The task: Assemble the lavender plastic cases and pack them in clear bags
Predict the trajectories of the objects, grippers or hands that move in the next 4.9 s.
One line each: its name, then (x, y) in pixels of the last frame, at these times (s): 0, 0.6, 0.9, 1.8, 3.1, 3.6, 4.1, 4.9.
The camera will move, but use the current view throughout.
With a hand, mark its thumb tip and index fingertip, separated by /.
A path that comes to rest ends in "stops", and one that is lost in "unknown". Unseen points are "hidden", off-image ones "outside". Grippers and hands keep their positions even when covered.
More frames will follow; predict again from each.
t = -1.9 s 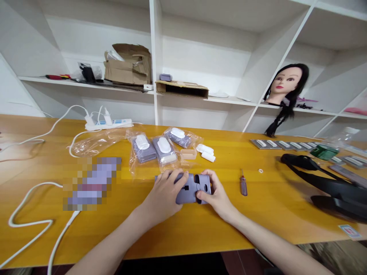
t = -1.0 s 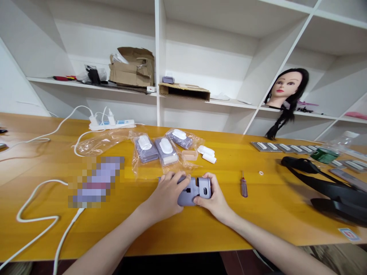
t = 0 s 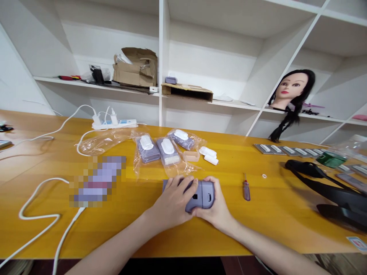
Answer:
lavender ribbed case body: (184, 194) (184, 195) (183, 194) (188, 184) (190, 195) (191, 195) (187, 182) (183, 184)
lavender end cap with spring: (208, 194) (207, 196) (208, 196) (217, 186) (219, 201) (222, 201) (219, 187) (211, 194)
left hand: (196, 209)/(198, 183) (194, 209)/(199, 184) (196, 210)/(198, 184) (179, 170)/(172, 156) (186, 178)/(181, 182) (184, 179)/(181, 180) (182, 193)/(184, 163) (175, 171)/(171, 161)
right hand: (191, 211)/(204, 181) (191, 214)/(203, 182) (190, 213)/(205, 183) (202, 194)/(215, 175) (197, 212)/(218, 185) (205, 211)/(220, 183) (204, 193)/(206, 173) (197, 211)/(209, 173)

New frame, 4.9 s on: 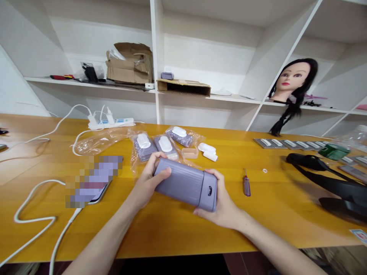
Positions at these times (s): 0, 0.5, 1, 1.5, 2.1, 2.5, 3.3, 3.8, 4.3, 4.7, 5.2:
lavender ribbed case body: (179, 182) (182, 189) (181, 191) (181, 188) (181, 186) (179, 178) (181, 181) (178, 178) (179, 179) stops
lavender end cap with spring: (209, 192) (211, 201) (211, 205) (210, 201) (215, 199) (211, 192) (210, 190) (210, 186) stops
left hand: (171, 169)/(167, 158) (175, 173)/(175, 167) (174, 175)/(175, 168) (173, 173)/(174, 167) (170, 167)/(171, 165) (167, 163)/(166, 159) (170, 168)/(170, 163) (167, 166)/(166, 160) (169, 167)/(168, 161) (171, 167)/(170, 162) (172, 169)/(170, 164)
right hand: (195, 209)/(207, 170) (197, 215)/(212, 178) (194, 217)/(211, 182) (194, 213)/(212, 180) (198, 210)/(218, 177) (196, 209)/(211, 172) (197, 206)/(210, 170) (198, 204)/(209, 169) (207, 204)/(209, 169) (204, 200)/(212, 169) (202, 200)/(210, 172)

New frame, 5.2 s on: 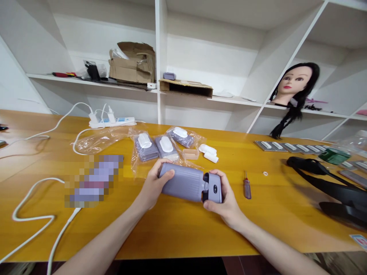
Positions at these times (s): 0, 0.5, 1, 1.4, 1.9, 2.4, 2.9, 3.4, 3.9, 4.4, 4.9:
lavender ribbed case body: (181, 182) (182, 183) (185, 187) (185, 186) (185, 189) (185, 188) (185, 189) (184, 185) stops
lavender end cap with spring: (213, 188) (212, 190) (212, 194) (214, 193) (214, 196) (215, 194) (214, 195) (213, 190) (212, 188) (211, 189) (211, 191)
right hand: (203, 202)/(212, 174) (201, 204)/(210, 177) (196, 212)/(210, 178) (198, 210)/(211, 176) (197, 215)/(211, 179) (198, 215)/(210, 178) (198, 213)/(212, 177) (216, 191)/(207, 168) (215, 192)/(205, 169) (213, 191)/(204, 171) (213, 194)/(205, 174)

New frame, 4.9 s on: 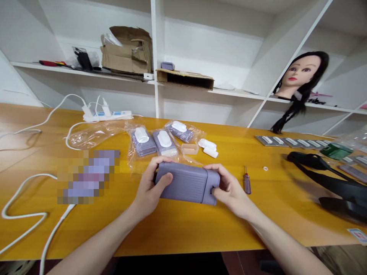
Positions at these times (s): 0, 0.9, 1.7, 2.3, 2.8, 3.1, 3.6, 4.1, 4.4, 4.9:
lavender ribbed case body: (181, 182) (181, 185) (180, 180) (178, 168) (166, 169) (167, 172) (164, 171) (163, 174) (159, 165) (151, 162)
lavender end cap with spring: (211, 188) (212, 192) (210, 183) (205, 189) (185, 193) (185, 199) (193, 197) (190, 193) (189, 193) (200, 186)
left hand: (170, 171)/(171, 163) (169, 170)/(170, 165) (169, 164)/(170, 164) (173, 166)/(162, 145) (157, 153)/(169, 147) (159, 156)/(170, 150) (178, 175)/(174, 157) (181, 181)/(174, 161) (170, 169)/(174, 156) (151, 166)/(156, 152)
right hand: (213, 191)/(204, 170) (197, 214)/(207, 171) (196, 206)/(206, 164) (212, 169)/(190, 189) (196, 178)/(175, 198) (185, 202)/(178, 201) (186, 199)/(188, 170) (177, 204)/(189, 165) (179, 209)/(186, 171) (199, 206)/(198, 169)

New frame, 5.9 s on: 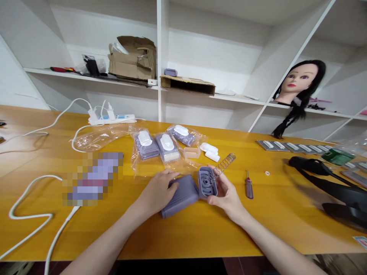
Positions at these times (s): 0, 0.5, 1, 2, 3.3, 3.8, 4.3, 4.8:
lavender end cap with spring: (207, 183) (191, 180) (189, 179) (188, 184) (184, 187) (183, 185) (184, 184) (186, 181)
left hand: (180, 183)/(185, 175) (186, 172)/(188, 159) (185, 170)/(188, 164) (185, 171)/(192, 168) (181, 171)/(191, 174) (180, 170)/(189, 168) (180, 169)/(188, 164) (181, 172)/(186, 163)
right hand: (209, 199)/(207, 167) (185, 201)/(198, 169) (193, 193)/(194, 179) (201, 187)/(197, 171) (178, 188)/(178, 179) (186, 188)/(182, 180) (184, 185)/(187, 178) (186, 186)/(181, 171)

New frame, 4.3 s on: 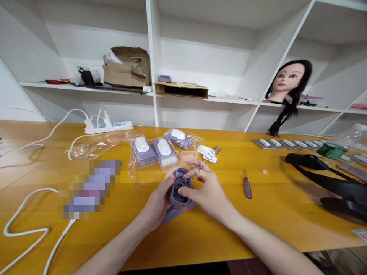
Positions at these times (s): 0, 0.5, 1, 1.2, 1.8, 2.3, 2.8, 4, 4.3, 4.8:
lavender end cap with spring: (181, 188) (183, 185) (182, 186) (180, 188) (177, 186) (177, 185) (177, 183) (180, 183) (181, 180) (182, 181)
left hand: (176, 174)/(185, 168) (177, 176)/(182, 167) (178, 175)/(183, 168) (180, 176)/(185, 172) (179, 175)/(183, 170) (173, 170)/(182, 170) (176, 173)/(181, 165) (180, 191)/(183, 164) (186, 196)/(179, 159) (187, 198)/(177, 161)
right hand: (181, 189)/(184, 182) (183, 190)/(177, 175) (180, 189)/(178, 181) (175, 193)/(174, 184) (178, 182)/(175, 180) (178, 183)/(176, 180) (178, 183)/(174, 180) (185, 186)/(175, 180) (187, 181)/(175, 176) (187, 182)/(177, 178)

